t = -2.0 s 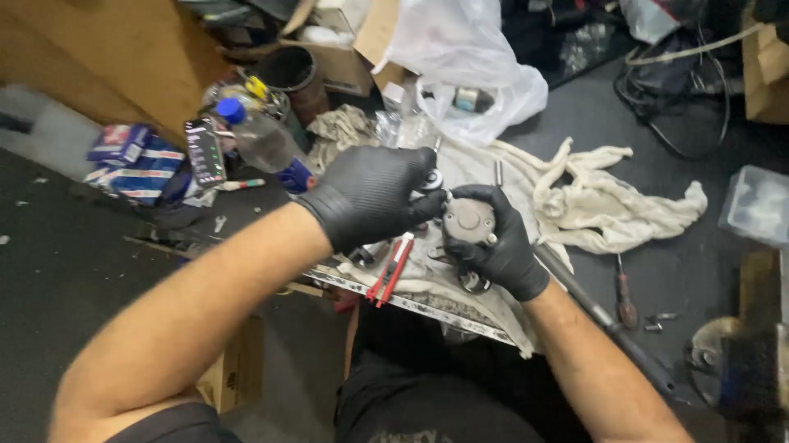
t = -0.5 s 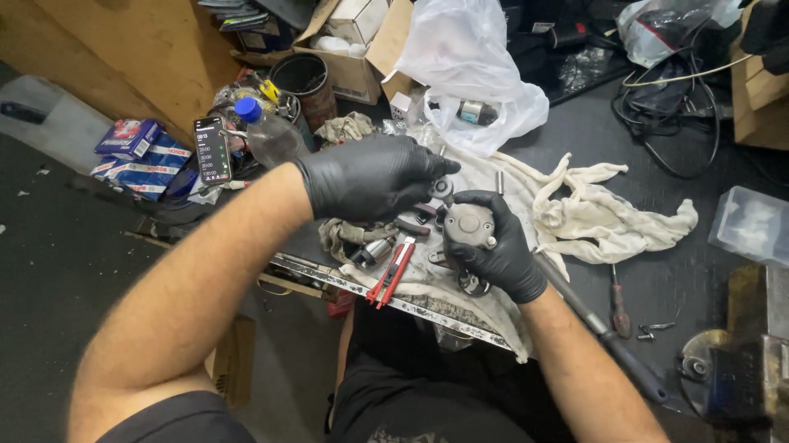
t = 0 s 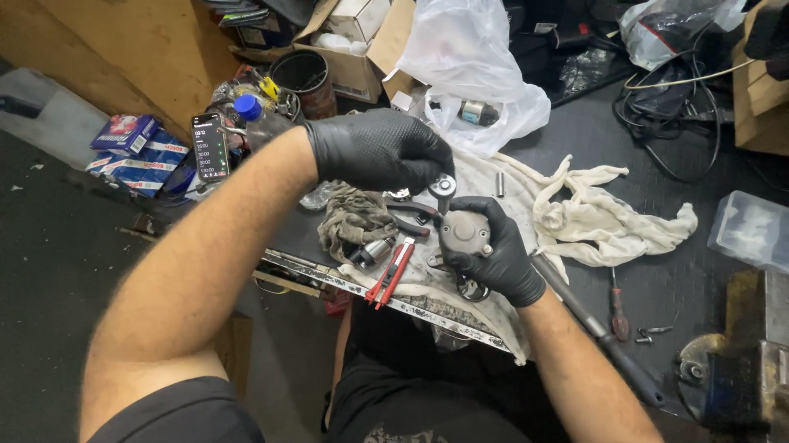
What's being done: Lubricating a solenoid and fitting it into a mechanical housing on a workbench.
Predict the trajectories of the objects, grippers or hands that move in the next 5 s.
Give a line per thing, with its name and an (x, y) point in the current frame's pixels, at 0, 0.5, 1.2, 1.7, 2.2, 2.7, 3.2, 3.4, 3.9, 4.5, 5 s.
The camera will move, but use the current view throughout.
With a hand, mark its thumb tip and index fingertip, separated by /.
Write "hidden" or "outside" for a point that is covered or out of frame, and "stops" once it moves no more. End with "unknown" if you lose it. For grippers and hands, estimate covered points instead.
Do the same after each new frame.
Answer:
grey metal starter motor housing: (465, 237) (470, 232) (468, 230) (455, 235) (458, 244) (462, 265) (475, 274) (474, 264) (479, 269) (477, 258) (477, 260)
ratchet wrench with red and black handle: (438, 183) (428, 171) (421, 148) (417, 147) (407, 149) (461, 177) (492, 187) (548, 210) (531, 259) (528, 261) (537, 258)
left hand: (439, 173)/(450, 174) (446, 185)/(465, 158) (454, 185)/(459, 165) (426, 185)/(420, 125) (483, 270)/(464, 223) (456, 287)/(454, 241) (466, 286)/(463, 250) (467, 278)/(467, 234) (463, 275)/(470, 240) (461, 265)/(478, 230) (462, 264)/(475, 232)
right hand: (445, 257)/(458, 200) (446, 248)/(460, 193) (440, 240)/(471, 156) (436, 223)/(443, 159) (455, 240)/(445, 180) (507, 242)/(492, 229) (524, 232)/(496, 222) (509, 253)/(508, 231) (513, 258)/(513, 245) (526, 270)/(506, 237) (521, 258)/(511, 243)

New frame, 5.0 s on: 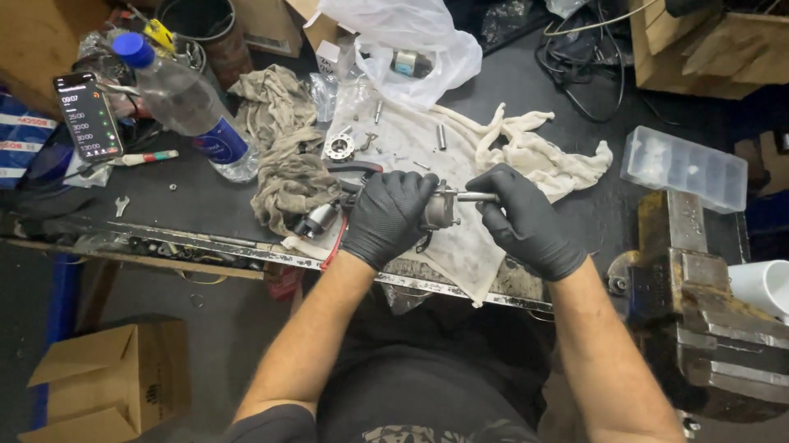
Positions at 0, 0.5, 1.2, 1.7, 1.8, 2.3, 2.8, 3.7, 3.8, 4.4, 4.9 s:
ratchet wrench with red and black handle: (496, 199) (495, 193) (487, 198) (490, 200) (485, 194) (485, 196) (486, 194) (491, 187) (480, 190) (485, 190) (503, 225)
right hand: (480, 203)/(470, 189) (473, 202)/(462, 191) (459, 204)/(452, 191) (469, 211)/(461, 184) (467, 203)/(457, 179) (470, 202)/(461, 176) (459, 200)/(451, 180) (460, 204)/(459, 175) (468, 194)/(460, 177) (455, 195)/(455, 178) (451, 176)/(467, 190)

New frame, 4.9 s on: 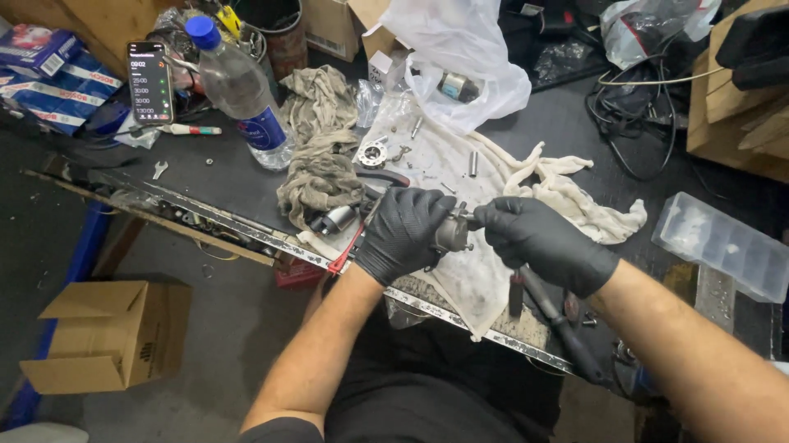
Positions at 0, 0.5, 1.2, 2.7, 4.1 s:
ratchet wrench with red and black handle: (515, 268) (513, 233) (527, 225) (510, 269) (508, 268)
right hand: (474, 209)/(487, 226) (486, 236)/(483, 208) (489, 214)/(486, 197) (470, 217)/(471, 218) (467, 216)/(473, 222)

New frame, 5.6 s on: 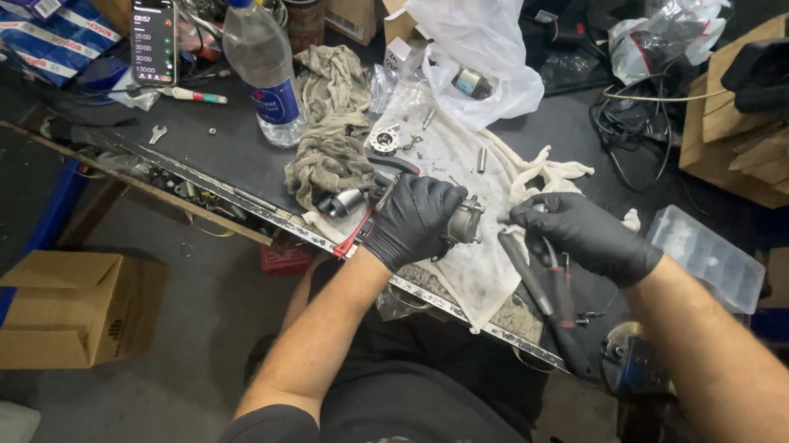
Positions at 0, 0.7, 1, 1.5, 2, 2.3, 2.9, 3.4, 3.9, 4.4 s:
ratchet wrench with red and black handle: (551, 265) (528, 221) (531, 215) (519, 223) (551, 188) (520, 222) (521, 222) (516, 225) (529, 257) (558, 187)
right hand: (508, 218)/(512, 226) (505, 229)/(521, 215) (497, 227)/(512, 213) (494, 224)/(506, 226) (494, 228)/(498, 203) (495, 218)/(493, 220) (493, 221)/(499, 213) (492, 221)/(496, 211) (497, 209)/(494, 212) (490, 227)/(496, 202)

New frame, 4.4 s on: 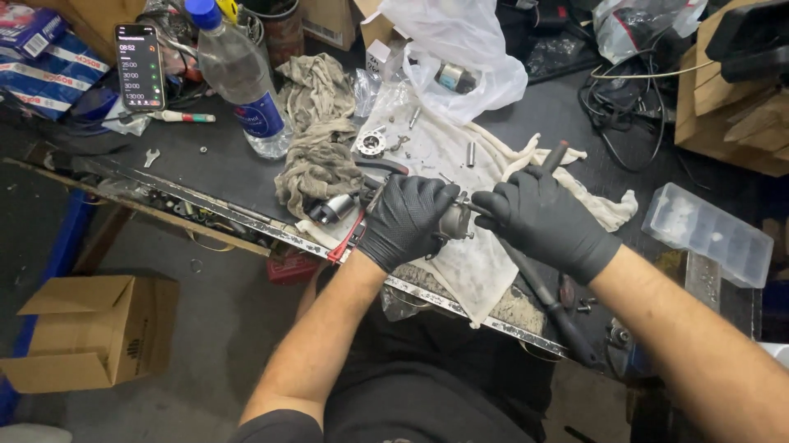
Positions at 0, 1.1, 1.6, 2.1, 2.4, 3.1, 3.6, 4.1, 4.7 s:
ratchet wrench with red and black handle: (540, 176) (507, 213) (541, 178) (506, 210) (507, 209) (502, 212) (539, 177) (540, 179) (503, 214)
right hand: (477, 222)/(480, 196) (470, 213)/(476, 211) (471, 218)/(479, 204) (469, 207)/(475, 215) (469, 207)/(477, 216) (469, 208)/(480, 200) (485, 216)/(483, 200) (468, 218)/(479, 202) (474, 217)/(478, 197)

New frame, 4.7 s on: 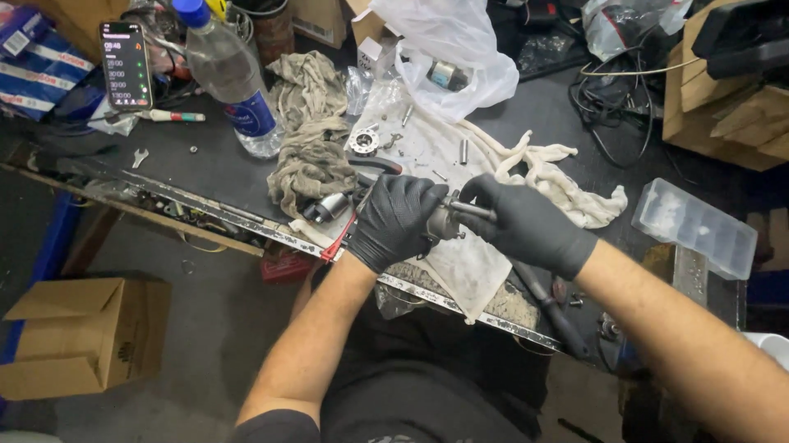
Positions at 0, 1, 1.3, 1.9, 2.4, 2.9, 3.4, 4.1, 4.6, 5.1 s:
ratchet wrench with red and black handle: (493, 217) (490, 218) (493, 212) (521, 180) (503, 252) (527, 181) (490, 215) (519, 171) (525, 175) (490, 207)
right hand: (465, 220)/(468, 199) (458, 221)/(467, 214) (449, 217)/(461, 224) (465, 218)/(470, 208) (450, 211)/(461, 223) (460, 224)/(466, 209) (458, 212)/(466, 207) (467, 211)/(466, 199) (460, 218)/(463, 199) (453, 203)/(465, 205)

